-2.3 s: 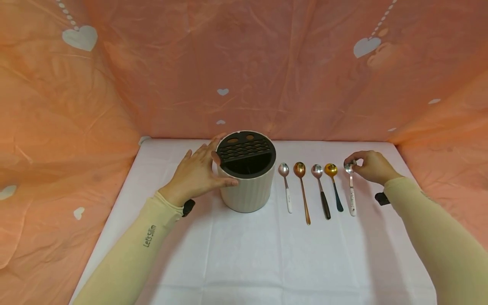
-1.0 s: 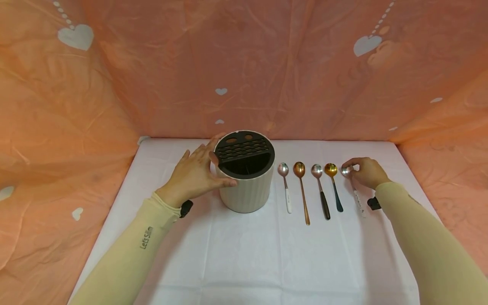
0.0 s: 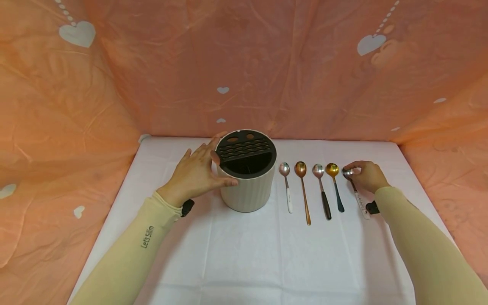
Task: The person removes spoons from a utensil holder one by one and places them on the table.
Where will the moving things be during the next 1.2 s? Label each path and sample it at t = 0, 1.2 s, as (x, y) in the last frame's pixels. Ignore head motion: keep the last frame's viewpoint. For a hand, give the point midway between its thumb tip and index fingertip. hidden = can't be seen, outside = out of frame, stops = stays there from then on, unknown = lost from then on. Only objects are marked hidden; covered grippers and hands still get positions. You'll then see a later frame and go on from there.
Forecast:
right hand: (343, 174) (334, 151)

